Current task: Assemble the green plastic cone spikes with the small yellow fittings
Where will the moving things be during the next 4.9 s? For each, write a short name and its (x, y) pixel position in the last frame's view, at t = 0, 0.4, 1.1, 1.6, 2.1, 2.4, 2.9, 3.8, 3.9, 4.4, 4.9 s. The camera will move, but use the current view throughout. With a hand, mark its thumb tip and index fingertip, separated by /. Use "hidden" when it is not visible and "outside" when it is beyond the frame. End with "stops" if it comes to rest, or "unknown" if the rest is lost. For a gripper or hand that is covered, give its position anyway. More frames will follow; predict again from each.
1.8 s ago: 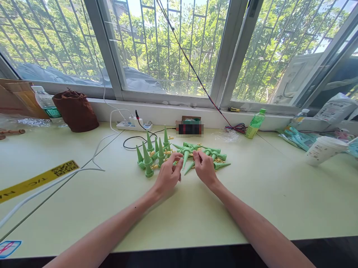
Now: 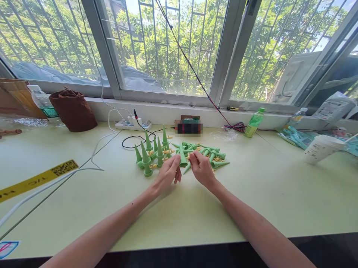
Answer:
left hand: (182, 156)/(181, 166) (189, 165)/(184, 166) (184, 160)/(181, 156) (186, 163)/(182, 159) (185, 161)/(181, 157) (181, 156)/(181, 165) (187, 163)/(187, 158) (186, 162)/(183, 162) (187, 164)/(184, 160) (182, 157)/(181, 163) (183, 156)/(183, 162)

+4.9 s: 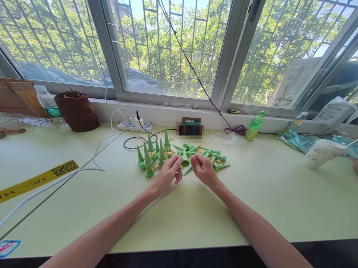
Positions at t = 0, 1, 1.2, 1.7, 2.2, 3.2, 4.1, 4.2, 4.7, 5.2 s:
left hand: (184, 158)/(184, 163) (183, 158)/(185, 168) (189, 165)/(184, 166) (186, 160)/(185, 163) (179, 154)/(185, 167) (182, 156)/(184, 171) (191, 169)/(184, 174) (192, 170)/(184, 172) (191, 167)/(185, 169) (180, 156)/(187, 177)

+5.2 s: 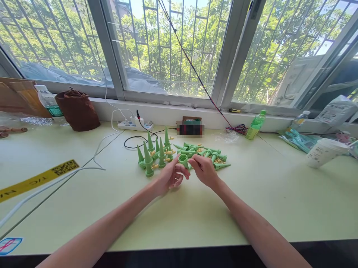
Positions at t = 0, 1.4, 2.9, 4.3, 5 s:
green plastic cone spike with yellow fitting: (183, 161) (184, 162) (186, 158) (188, 155) (187, 160)
left hand: (181, 155)/(188, 176) (185, 158)/(189, 172) (191, 166)/(190, 161) (185, 157)/(184, 167) (189, 166)/(188, 165)
right hand: (190, 159)/(197, 169) (190, 158)/(198, 167) (190, 156)/(196, 169) (195, 153)/(197, 164) (191, 156)/(197, 170)

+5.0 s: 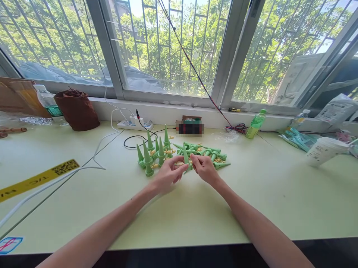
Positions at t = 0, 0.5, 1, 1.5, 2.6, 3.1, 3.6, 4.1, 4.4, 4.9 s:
left hand: (189, 165)/(188, 164) (182, 154)/(184, 172) (191, 168)/(183, 171) (182, 154)/(186, 169) (188, 163)/(187, 158) (184, 156)/(188, 174) (192, 168)/(185, 173) (180, 153)/(185, 173) (182, 156)/(188, 169) (188, 160)/(188, 160)

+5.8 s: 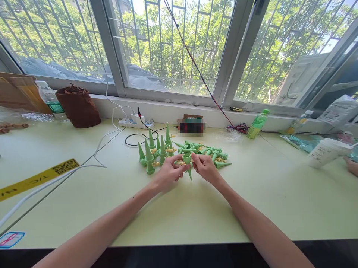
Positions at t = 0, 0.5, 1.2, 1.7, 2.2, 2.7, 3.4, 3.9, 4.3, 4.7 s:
left hand: (194, 167)/(189, 163) (184, 153)/(187, 167) (188, 160)/(187, 160) (188, 159)/(188, 171) (191, 164)/(187, 156) (185, 155)/(188, 170) (184, 154)/(184, 168) (189, 161)/(184, 167) (187, 157)/(186, 162) (185, 153)/(189, 170)

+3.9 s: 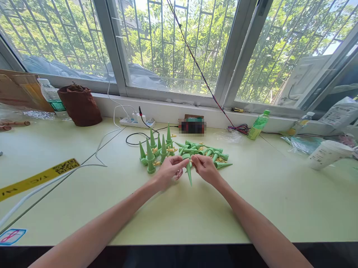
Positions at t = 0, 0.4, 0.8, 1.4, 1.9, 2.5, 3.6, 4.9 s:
green plastic cone spike with yellow fitting: (189, 167) (190, 159) (184, 162) (189, 156) (186, 159) (189, 157) (189, 158) (189, 160)
left hand: (190, 161)/(185, 167) (188, 157)/(187, 161) (186, 153)/(189, 170) (188, 156)/(186, 162) (186, 154)/(187, 168) (191, 162)/(187, 159) (193, 166)/(189, 167) (190, 159)/(188, 160)

